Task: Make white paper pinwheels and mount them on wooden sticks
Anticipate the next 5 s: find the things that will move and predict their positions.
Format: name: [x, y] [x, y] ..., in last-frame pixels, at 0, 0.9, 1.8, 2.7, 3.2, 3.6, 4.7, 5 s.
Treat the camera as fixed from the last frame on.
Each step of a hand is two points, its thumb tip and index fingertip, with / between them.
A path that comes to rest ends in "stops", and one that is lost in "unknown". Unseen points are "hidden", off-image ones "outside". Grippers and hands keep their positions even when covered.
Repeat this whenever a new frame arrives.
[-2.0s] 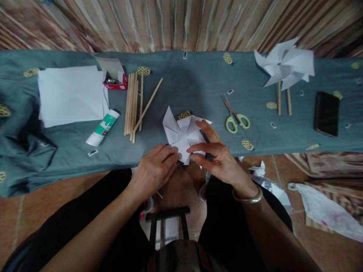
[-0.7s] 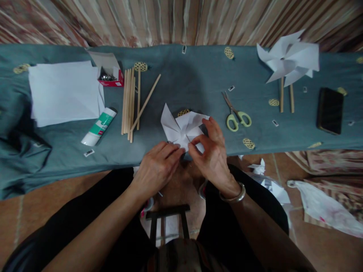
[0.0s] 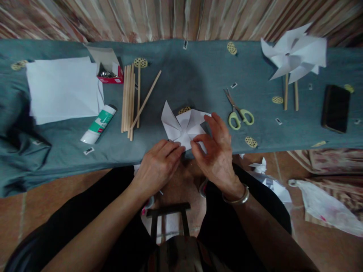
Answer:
left hand: [182, 156]/[185, 149] [181, 156]/[185, 149] [180, 148]/[188, 133] [176, 148]/[185, 134] [178, 148]/[189, 138] [178, 147]/[188, 135] [182, 145]/[193, 135] [183, 145]/[192, 133]
right hand: [196, 142]/[191, 142] [193, 144]/[182, 140] [192, 145]/[179, 137] [193, 141]/[181, 137] [195, 141]/[183, 136] [196, 140]/[182, 136] [193, 136]/[184, 134] [197, 137]/[185, 130]

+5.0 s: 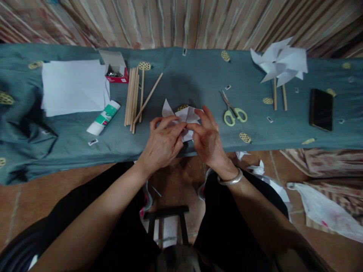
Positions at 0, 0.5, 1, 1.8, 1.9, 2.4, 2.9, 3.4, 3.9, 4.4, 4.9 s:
white paper pinwheel: [184, 123] [184, 122] [185, 121] [184, 127] [184, 127] [184, 126] [188, 125] [196, 116] [187, 126] [185, 125] [176, 116]
left hand: [181, 137]/[190, 126] [180, 136]/[189, 126] [183, 133]/[190, 125] [177, 129]/[183, 116] [173, 125]/[172, 106] [170, 126]/[155, 101] [164, 120]/[152, 103] [181, 117]/[181, 113] [189, 130]/[182, 118] [186, 126]/[177, 118] [177, 119]/[166, 111]
right hand: [194, 130]/[183, 125] [195, 135]/[184, 128] [188, 137]/[176, 124] [195, 128]/[200, 109] [196, 128]/[202, 109] [195, 126]/[202, 110] [201, 123]/[206, 108] [214, 118]/[214, 103] [207, 124]/[209, 106] [203, 126]/[204, 106] [210, 118]/[210, 107]

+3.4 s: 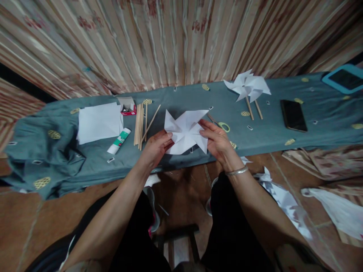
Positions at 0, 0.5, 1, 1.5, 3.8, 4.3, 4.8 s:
white paper pinwheel: [185, 132] [180, 140] [179, 140] [172, 134] [73, 124] [100, 119] [144, 119]
left hand: [174, 134]/[175, 131] [181, 143]/[177, 135] [179, 140]/[173, 136] [172, 136]/[165, 131] [79, 127]/[66, 124] [104, 122]/[92, 117] [145, 119]/[138, 117]
right hand: [199, 132]/[199, 122] [193, 137]/[194, 124] [191, 138]/[191, 125] [195, 133]/[195, 125] [123, 101]/[126, 103] [159, 118]/[164, 119] [186, 135]/[185, 134]

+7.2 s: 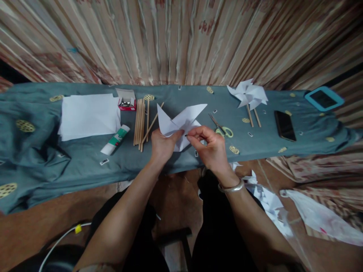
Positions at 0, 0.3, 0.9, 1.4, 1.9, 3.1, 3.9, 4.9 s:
white paper pinwheel: [184, 131] [185, 130] [185, 133] [186, 134] [187, 135] [186, 135] [186, 135] [187, 138]
left hand: [182, 131]/[178, 129] [184, 131]/[179, 130] [187, 134]/[181, 131] [187, 135]/[181, 132] [188, 138]/[182, 133] [186, 138]/[182, 134] [186, 137]/[180, 133] [189, 139]/[182, 133]

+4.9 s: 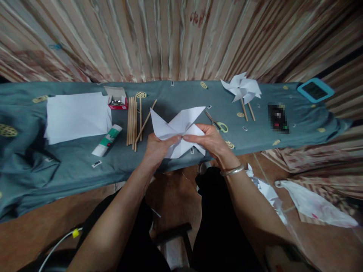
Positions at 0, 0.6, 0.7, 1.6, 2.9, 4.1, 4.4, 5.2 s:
left hand: [183, 136]/[176, 131] [183, 134]/[174, 130] [183, 134]/[174, 130] [184, 136]/[176, 133] [183, 137]/[174, 131] [180, 142]/[176, 137] [176, 141]/[170, 132] [148, 128]/[150, 126]

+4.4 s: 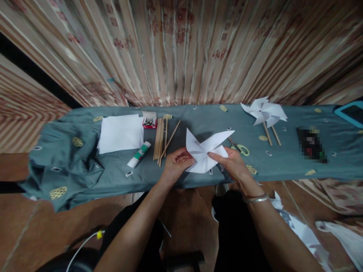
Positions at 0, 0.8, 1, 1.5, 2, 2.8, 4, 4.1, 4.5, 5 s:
white paper pinwheel: [205, 153] [207, 153] [207, 155] [207, 164] [204, 164] [215, 163] [214, 166] [215, 166] stops
wooden stick: [170, 140] [170, 140] [170, 136] [173, 137] [188, 143] [197, 157] [202, 159] stops
left hand: [199, 162]/[193, 152] [175, 147]/[176, 145] [169, 142]/[172, 137] [171, 141]/[175, 136] [187, 147]/[187, 145] [190, 167]/[187, 170] [190, 172]/[181, 187] [191, 172]/[183, 187] [192, 174]/[185, 184] [194, 173]/[185, 186]
right hand: [207, 155]/[207, 150] [210, 155]/[210, 151] [210, 157]/[209, 152] [211, 166]/[208, 160] [209, 166]/[205, 163] [231, 164]/[228, 156] [229, 161]/[225, 157] [229, 161]/[224, 158] [232, 161]/[224, 157] [233, 163]/[225, 156]

